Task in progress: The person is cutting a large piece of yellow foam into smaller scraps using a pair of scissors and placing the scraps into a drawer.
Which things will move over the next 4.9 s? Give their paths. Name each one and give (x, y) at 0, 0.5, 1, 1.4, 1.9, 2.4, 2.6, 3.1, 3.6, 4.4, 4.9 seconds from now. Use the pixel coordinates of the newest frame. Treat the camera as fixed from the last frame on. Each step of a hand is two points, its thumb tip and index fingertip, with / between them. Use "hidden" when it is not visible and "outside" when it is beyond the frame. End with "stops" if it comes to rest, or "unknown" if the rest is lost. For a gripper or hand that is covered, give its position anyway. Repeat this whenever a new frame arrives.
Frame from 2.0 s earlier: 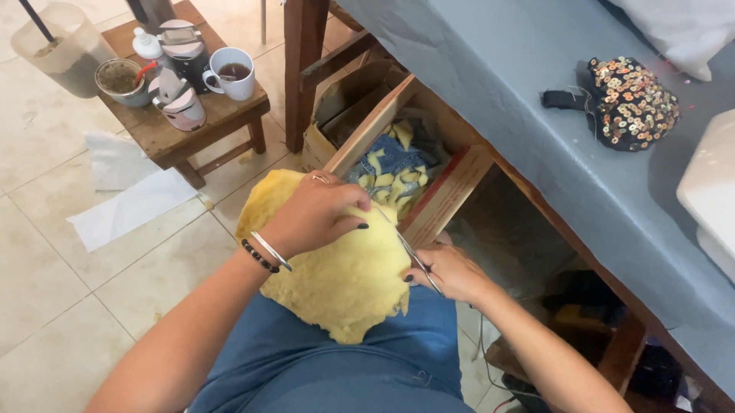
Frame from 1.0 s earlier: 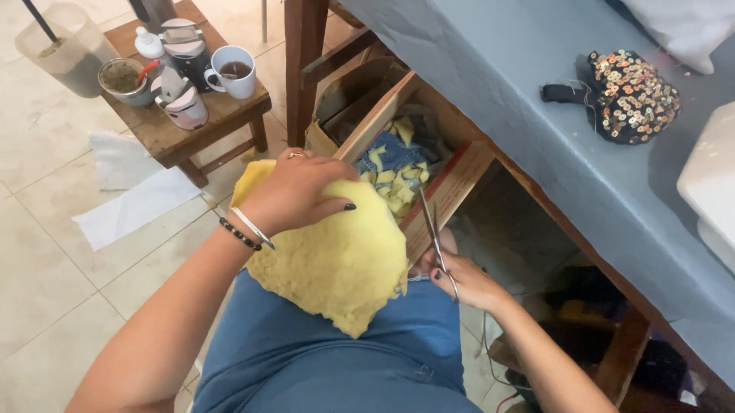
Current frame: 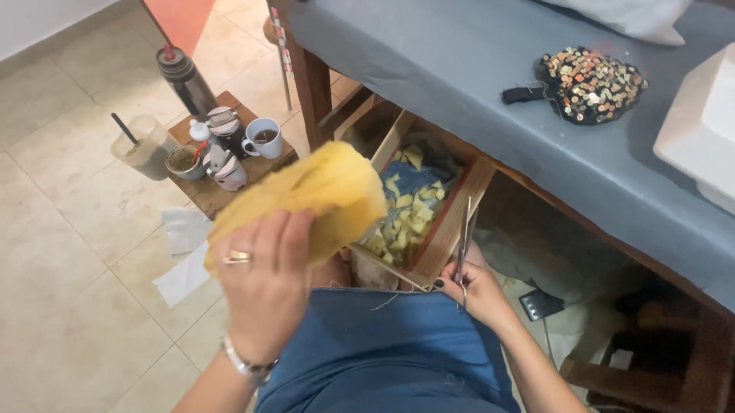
large yellow foam sheet: (301, 209) (350, 207) (340, 230) (334, 228) (337, 221) (324, 178) (319, 207) (362, 219) (400, 190) (284, 300) (330, 236)
metal scissors: (463, 252) (438, 280) (414, 262) (410, 274) (424, 261) (460, 247) (462, 251) (452, 24) (467, 27) stops
left hand: (313, 235)/(313, 213) (396, 240)/(408, 225) (391, 255)/(401, 238) (388, 254)/(395, 236) (371, 247)/(382, 228) (242, 212)/(217, 165) (229, 218)/(227, 184) (333, 229)/(326, 171) (363, 207)/(353, 158) unknown
right hand: (439, 279)/(443, 282) (430, 299)/(433, 316) (392, 265)/(408, 290) (396, 274)/(408, 302) (415, 269)/(423, 295) (449, 262)/(439, 273) (462, 280)/(460, 272) (471, 44)/(488, 41) (440, 201)/(449, 148) (428, 307)/(459, 310) unknown

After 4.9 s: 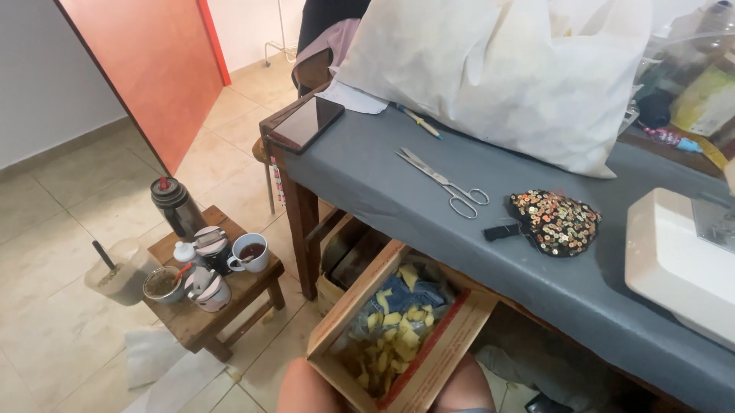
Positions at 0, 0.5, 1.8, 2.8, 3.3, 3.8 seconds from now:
large yellow foam sheet: (337, 402) (375, 329) (258, 362) (323, 365) (388, 406) (384, 366)
short yellow foam strip: hidden (462, 338) (411, 342) (381, 345) (366, 347) (366, 347)

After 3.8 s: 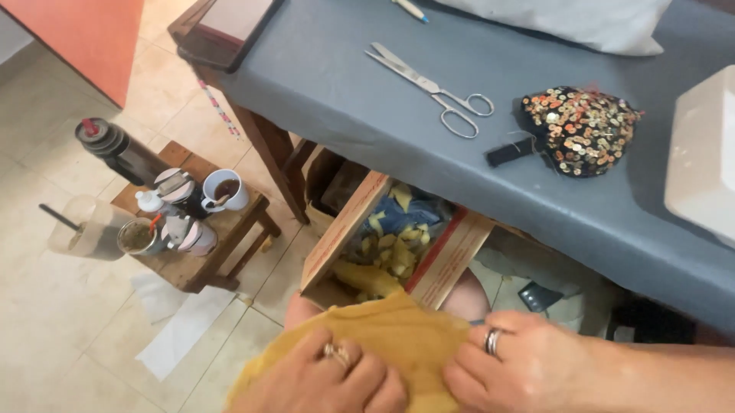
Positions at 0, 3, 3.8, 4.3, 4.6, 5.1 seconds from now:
large yellow foam sheet: (373, 344) hidden hidden (362, 315) (339, 287) (214, 283)
metal scissors: (434, 91) (434, 91) (434, 91) (434, 91) (423, 78) (489, 126)

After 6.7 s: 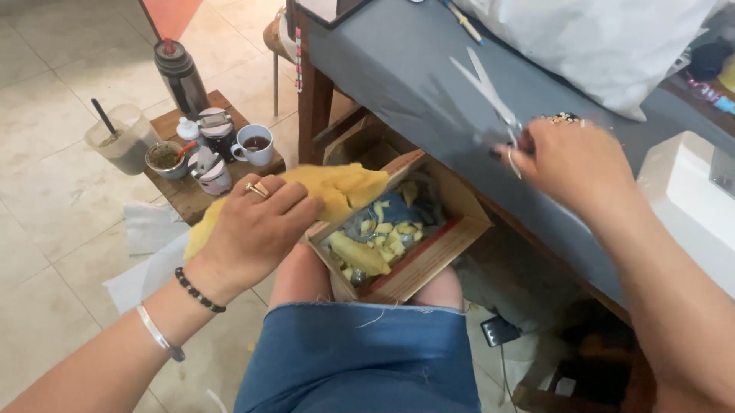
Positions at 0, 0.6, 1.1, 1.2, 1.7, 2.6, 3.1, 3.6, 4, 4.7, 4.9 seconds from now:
large yellow foam sheet: (304, 197) (305, 217) (386, 355) (393, 351) (327, 261) (311, 244) (338, 280) (297, 314) (183, 230) (323, 244) (353, 249)
long yellow foam strip: hidden hidden hidden hidden hidden hidden hidden (438, 387) (461, 269) (380, 251) (396, 254)
left hand: (297, 191)/(299, 218) (390, 291)/(385, 213) (423, 321)/(408, 336) (329, 370)/(322, 371) (398, 295)/(431, 258) (387, 277)/(381, 298) (389, 320)/(380, 310) (293, 410)/(300, 358) (149, 270)/(147, 247) (307, 235)/(293, 219) (337, 257)/(322, 224)
right hand: (498, 159)/(532, 169) (408, 250)/(418, 243) (489, 395)/(523, 402) (509, 388)/(533, 380) (429, 302)/(432, 297) (401, 291)/(421, 286) (449, 316)/(451, 314) (502, 323)/(502, 321) (494, 277)/(485, 264) (396, 237)/(390, 214) (390, 266)/(415, 194)

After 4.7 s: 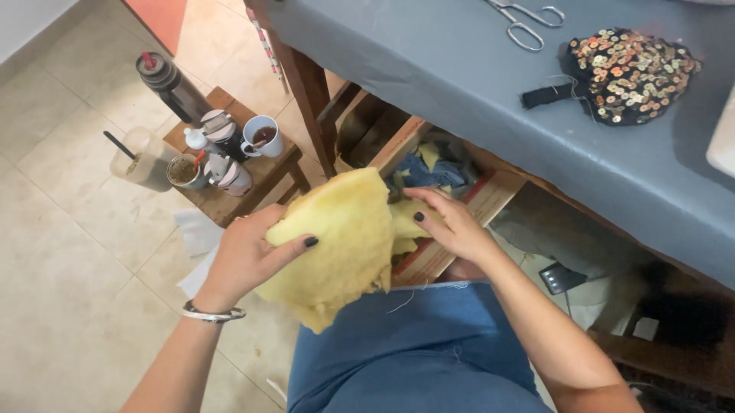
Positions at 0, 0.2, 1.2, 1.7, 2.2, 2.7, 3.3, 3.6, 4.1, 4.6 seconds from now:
large yellow foam sheet: (333, 247) (366, 246) (306, 206) (216, 273) (278, 276) (348, 271) (369, 250) (369, 253) (371, 267) (364, 264)
metal scissors: (519, 18) (519, 18) (519, 18) (485, 129) (460, 213) (440, 277) (436, 237) (440, 238) (443, 261) (433, 254)
long yellow foam strip: (413, 219) (431, 220) stops
left hand: (313, 243)/(297, 225) (349, 259)/(328, 225) (308, 256)/(281, 205) (218, 324)/(200, 285) (259, 312)/(249, 277) (325, 287)/(316, 258) (355, 246)/(346, 228) (354, 247)/(348, 230) (354, 258)/(351, 244) (349, 249)/(347, 234)
right hand: (417, 218)/(407, 191) (404, 266)/(421, 175) (449, 131)/(424, 131) unknown

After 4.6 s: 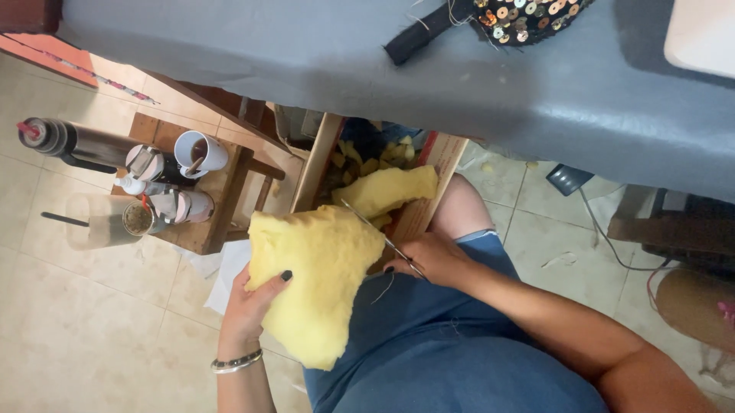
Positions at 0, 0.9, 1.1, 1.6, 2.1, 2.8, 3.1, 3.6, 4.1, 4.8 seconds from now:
large yellow foam sheet: (312, 281) (313, 287) (311, 286) (314, 291) (318, 283) (310, 292) (320, 304) (320, 304) (300, 310) (318, 316)
metal scissors: (386, 241) (377, 246) (383, 249) (390, 276) (387, 270) (397, 255) (385, 265) (388, 270) (395, 261) (389, 295)
left hand: (287, 276)/(287, 254) (294, 288)/(290, 264) (293, 288)/(290, 263) (293, 293)/(298, 269) (296, 284)/(300, 263) (288, 298)/(282, 269) (303, 303)/(303, 285) (297, 294)/(300, 276) (285, 298)/(279, 290) (303, 302)/(301, 290)
right hand: (387, 270)/(394, 271) (379, 271)/(405, 272) (381, 271)/(407, 281) (382, 301)/(395, 285) (374, 279)/(398, 302) (396, 289)/(410, 256) (385, 290)/(408, 269) (385, 290)/(413, 294) (396, 283)/(424, 294) (379, 311)/(405, 308)

